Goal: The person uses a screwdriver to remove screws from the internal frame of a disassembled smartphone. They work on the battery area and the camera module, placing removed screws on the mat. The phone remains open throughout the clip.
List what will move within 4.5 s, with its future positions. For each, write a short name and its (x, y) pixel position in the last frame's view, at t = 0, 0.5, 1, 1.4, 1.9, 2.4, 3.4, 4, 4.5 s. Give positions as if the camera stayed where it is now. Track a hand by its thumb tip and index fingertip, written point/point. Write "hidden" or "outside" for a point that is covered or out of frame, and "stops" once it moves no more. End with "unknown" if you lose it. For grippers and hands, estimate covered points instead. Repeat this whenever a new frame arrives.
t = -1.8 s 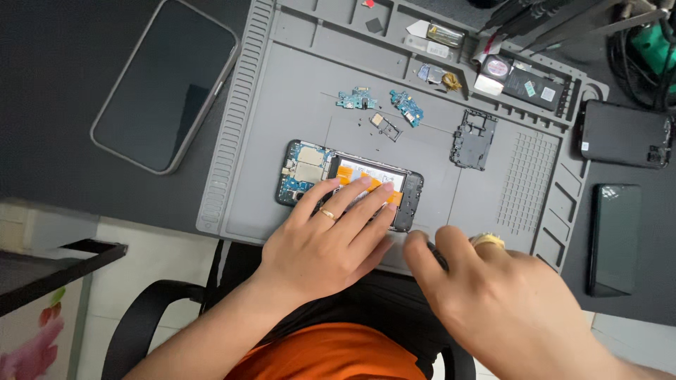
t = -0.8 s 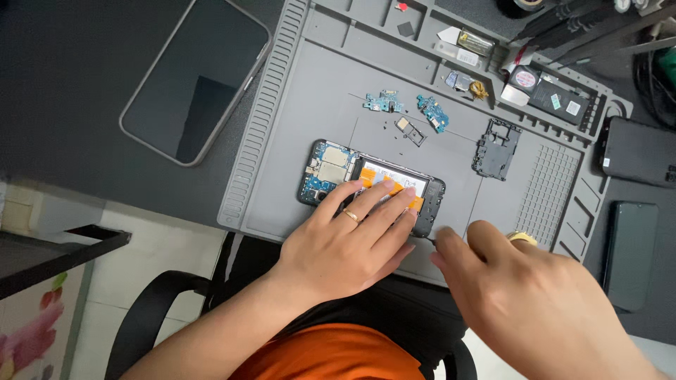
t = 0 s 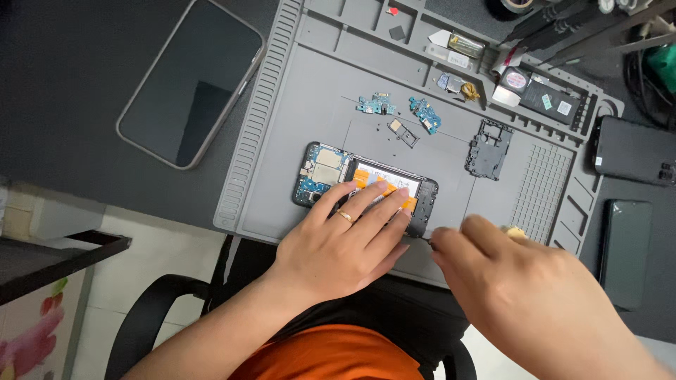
dark grey precision screwdriver: (444, 244) (543, 187) (465, 156) (456, 153) (480, 170) (462, 238) (484, 229) (479, 229) (456, 201)
left hand: (407, 238)/(402, 214) (408, 241)/(407, 214) (413, 240)/(411, 212) (411, 240)/(409, 212) (408, 232)/(403, 216) (406, 225)/(389, 229) (413, 238)/(398, 214) (322, 197)/(325, 166) (292, 193)/(319, 161)
right hand: (453, 247)/(466, 265) (496, 176)/(515, 174) (448, 154)/(449, 152) (441, 153)/(443, 148) (466, 165)/(463, 162) (457, 238)/(454, 228) (480, 226)/(474, 219) (461, 219)/(459, 213) (442, 204)/(481, 212)

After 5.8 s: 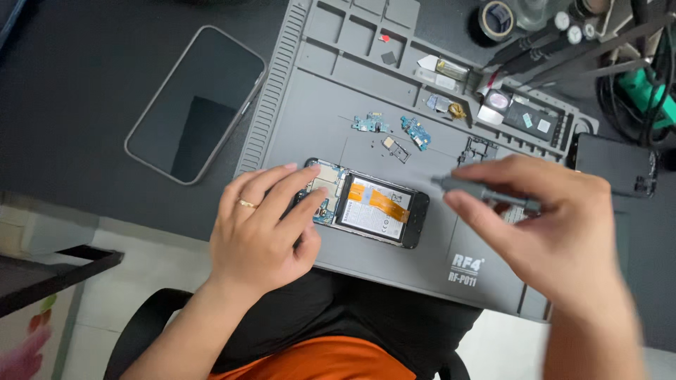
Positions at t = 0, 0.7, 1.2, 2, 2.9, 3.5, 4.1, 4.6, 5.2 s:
dark grey precision screwdriver: (482, 192) (441, 152) (456, 173) (400, 237) (393, 237) (452, 240) (481, 251) (477, 246) (475, 247)
left hand: (301, 217)/(324, 193) (310, 210)/(323, 191) (324, 208)/(327, 201) (336, 230)/(327, 234) (335, 228)/(328, 234) (352, 252)/(336, 215) (323, 210)/(322, 187) stops
right hand: (449, 196)/(456, 178) (428, 156)/(430, 144) (446, 172)/(443, 165) (387, 244)/(389, 230) (379, 242)/(379, 229) (441, 242)/(440, 231) (471, 252)/(473, 240) (468, 248)/(468, 236) (466, 246)/(466, 236)

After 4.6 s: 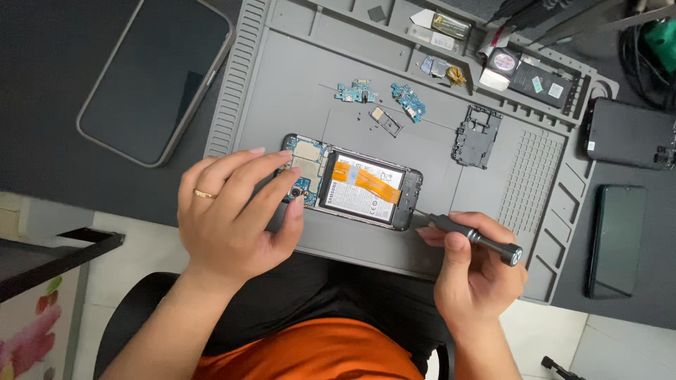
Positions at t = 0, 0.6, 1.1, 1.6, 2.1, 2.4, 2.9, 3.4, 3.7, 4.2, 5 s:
dark grey precision screwdriver: (469, 233) (467, 234) (450, 217) (439, 213) (442, 216) (448, 206) (450, 129) (451, 132) (484, 190) (446, 225) (440, 226)
left hand: (295, 195)/(297, 171) (295, 195)/(297, 175) (295, 197)/(295, 185) (297, 205)/(302, 183) (303, 204)/(303, 167) (318, 214)/(315, 186) (388, 248)/(390, 218) (386, 247)/(387, 216) (387, 232)/(378, 211) (385, 229)/(369, 227) (378, 220)/(368, 228)
right hand: (459, 236)/(460, 222) (457, 233)/(458, 222) (435, 230)/(443, 202) (424, 227)/(439, 205) (429, 229)/(463, 220) (433, 215)/(434, 204) (440, 126)/(445, 115) (433, 132)/(440, 117) (475, 187)/(473, 177) (441, 229)/(436, 216) (433, 230)/(429, 220)

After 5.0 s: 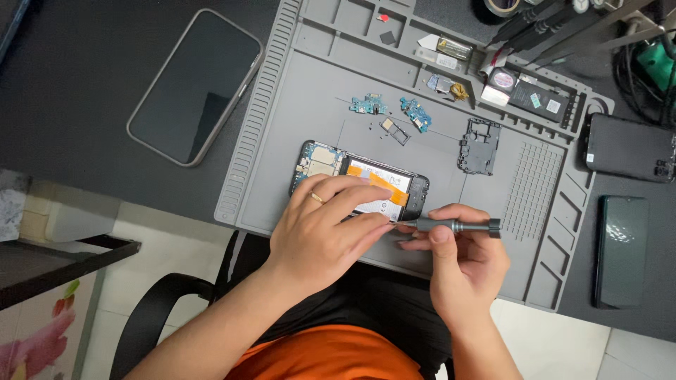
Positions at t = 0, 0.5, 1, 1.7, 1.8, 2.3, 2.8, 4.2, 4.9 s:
dark grey precision screwdriver: (447, 225) (448, 226) (447, 227) (446, 220) (446, 221) (446, 230) (447, 228) (488, 189) (474, 196)
left hand: (389, 216)/(379, 224) (391, 217)/(380, 220) (391, 217)/(380, 218) (395, 217)/(374, 210) (395, 218)/(374, 210) (386, 213)/(375, 221) (385, 212)/(377, 221) (397, 217)/(380, 212) (360, 208)/(348, 193)
right hand: (439, 227)/(436, 220) (440, 226)/(438, 220) (441, 228)/(438, 221) (439, 217)/(437, 213) (438, 220)/(437, 214) (437, 231)/(434, 222) (436, 230)/(435, 221) (482, 186)/(480, 182) (450, 192)/(452, 176)

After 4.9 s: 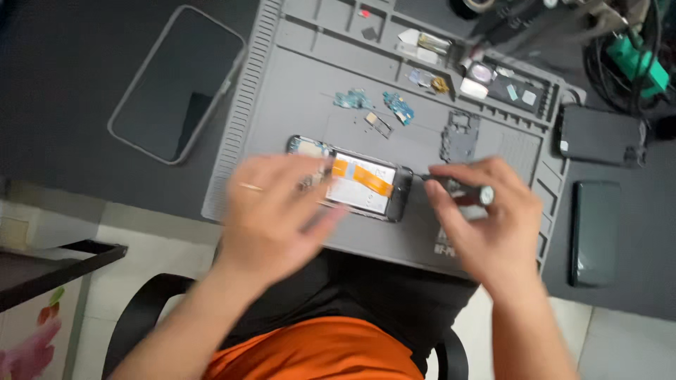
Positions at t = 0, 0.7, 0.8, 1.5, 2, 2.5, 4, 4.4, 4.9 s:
dark grey precision screwdriver: (454, 186) (436, 173) (434, 171) (514, 116) (431, 128) (422, 129) (442, 227) (449, 213) (436, 196)
left hand: (345, 201)/(333, 187) (245, 163)/(252, 153) (250, 162)/(255, 152) (292, 213)/(291, 173) (367, 225)/(359, 206) (365, 221)/(360, 200) (360, 222)/(358, 202) (360, 221)/(358, 202) (357, 224)/(353, 204)
right hand: (432, 183)/(433, 168) (423, 176)/(467, 184) (419, 182)/(450, 165) (479, 117)/(489, 110) (421, 127)/(420, 121) (409, 128)/(409, 123) (434, 222)/(430, 212) (435, 208)/(437, 200) (425, 199)/(439, 192)

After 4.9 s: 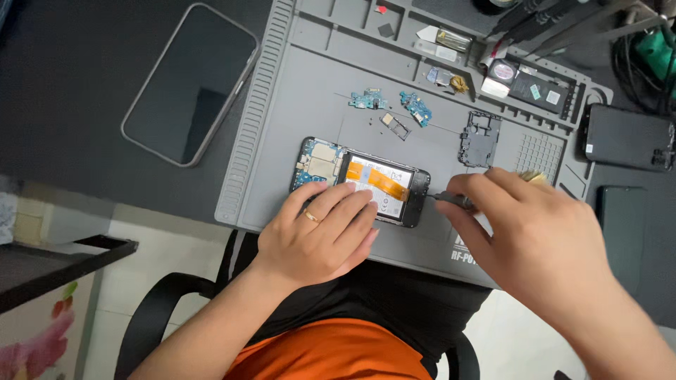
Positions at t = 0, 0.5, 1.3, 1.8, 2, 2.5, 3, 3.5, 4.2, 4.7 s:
dark grey precision screwdriver: (458, 201) (457, 196) (454, 194) (481, 92) (452, 104) (443, 105) (603, 128) (499, 186) (455, 121) (485, 158)
left hand: (375, 229)/(371, 208) (371, 230)/(367, 210) (372, 229)/(369, 209) (376, 232)/(373, 209) (378, 230)/(374, 208) (376, 231)/(374, 213) (388, 228)/(374, 212) (393, 228)/(376, 212) (385, 215)/(374, 205) (383, 216)/(373, 208)
right hand: (446, 203)/(461, 196) (440, 201)/(492, 207) (444, 205)/(483, 200) (458, 91)/(468, 85) (439, 107)/(440, 103) (431, 112)/(435, 112) (606, 133)/(584, 115) (488, 182)/(486, 174) (445, 121)/(441, 117) (475, 158)/(471, 144)

